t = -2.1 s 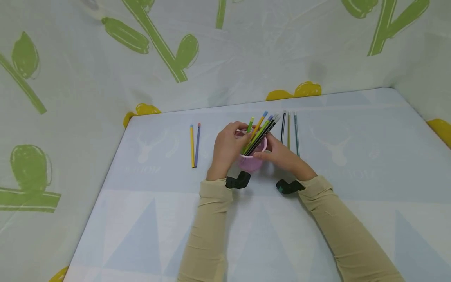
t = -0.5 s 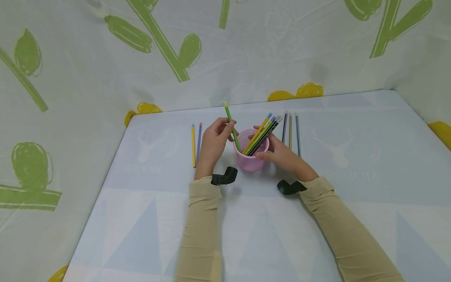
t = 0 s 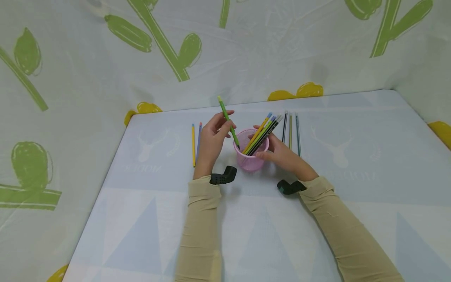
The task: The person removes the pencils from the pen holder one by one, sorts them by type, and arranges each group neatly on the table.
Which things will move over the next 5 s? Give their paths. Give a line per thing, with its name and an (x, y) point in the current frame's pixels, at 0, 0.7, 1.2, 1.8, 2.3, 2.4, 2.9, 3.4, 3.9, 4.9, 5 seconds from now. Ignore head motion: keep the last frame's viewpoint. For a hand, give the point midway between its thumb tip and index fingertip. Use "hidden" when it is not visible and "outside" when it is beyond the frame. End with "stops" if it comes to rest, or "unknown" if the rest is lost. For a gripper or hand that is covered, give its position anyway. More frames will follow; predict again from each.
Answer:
green pencil: (230, 124) (216, 118) (215, 132) (214, 138) (208, 135) (206, 135) (206, 136) (206, 139) stops
left hand: (230, 116) (214, 108) (213, 128) (213, 135) (207, 134) (207, 134) (205, 137) stops

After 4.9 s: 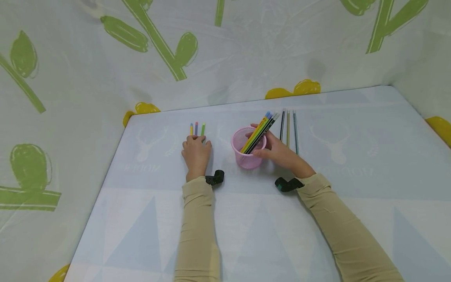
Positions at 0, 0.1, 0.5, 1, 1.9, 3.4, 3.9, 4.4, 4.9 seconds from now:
black striped pencil: (262, 135) (262, 135) (262, 135) (262, 135) (262, 135) (262, 135) (263, 133) (267, 131) (270, 129)
left hand: (205, 139) (205, 138) (205, 134) (218, 132) (222, 123) (243, 133) stops

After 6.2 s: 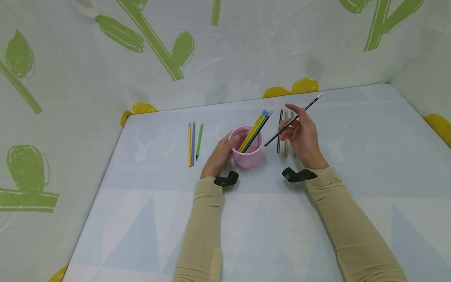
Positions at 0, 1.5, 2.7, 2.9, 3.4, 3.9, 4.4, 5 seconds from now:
black striped pencil: (294, 119) (305, 124) (302, 130) (301, 130) (302, 131) (298, 130) stops
right hand: (293, 107) (303, 117) (302, 125) (303, 126) (302, 125) (301, 120) (280, 126) (263, 130)

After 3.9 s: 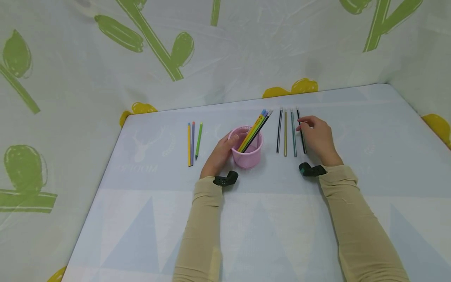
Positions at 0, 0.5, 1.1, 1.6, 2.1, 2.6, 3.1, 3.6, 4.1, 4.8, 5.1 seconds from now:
left hand: (242, 132) (241, 132) (241, 132) (241, 132) (241, 132) (240, 133) (241, 130) (245, 130) (248, 130) (252, 131) (252, 134)
right hand: (301, 120) (280, 126) (263, 131) (256, 131) (251, 134) stops

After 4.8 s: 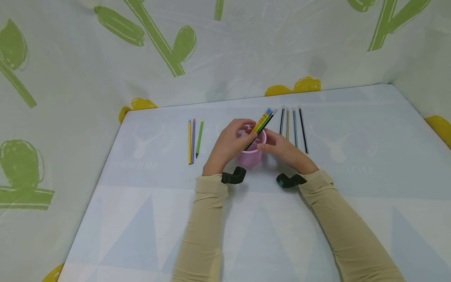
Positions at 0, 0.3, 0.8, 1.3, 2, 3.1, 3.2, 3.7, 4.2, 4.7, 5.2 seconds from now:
yellow pencil with blue eraser: (256, 128) (256, 129) (255, 131) (247, 127) (234, 113) (212, 107) (211, 108) (215, 117) (213, 122) (210, 129) (206, 131)
left hand: (255, 129) (255, 133) (253, 138) (246, 131) (238, 115) (215, 108) (214, 109) (215, 123) (213, 131) (212, 137) (212, 140)

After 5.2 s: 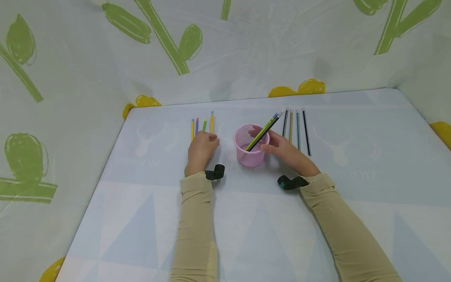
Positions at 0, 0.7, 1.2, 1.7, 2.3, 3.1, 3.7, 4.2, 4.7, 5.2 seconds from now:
left hand: (216, 139) (216, 141) (217, 138) (221, 132) (224, 125) (240, 125) (245, 127) (242, 127) (245, 128) (245, 132)

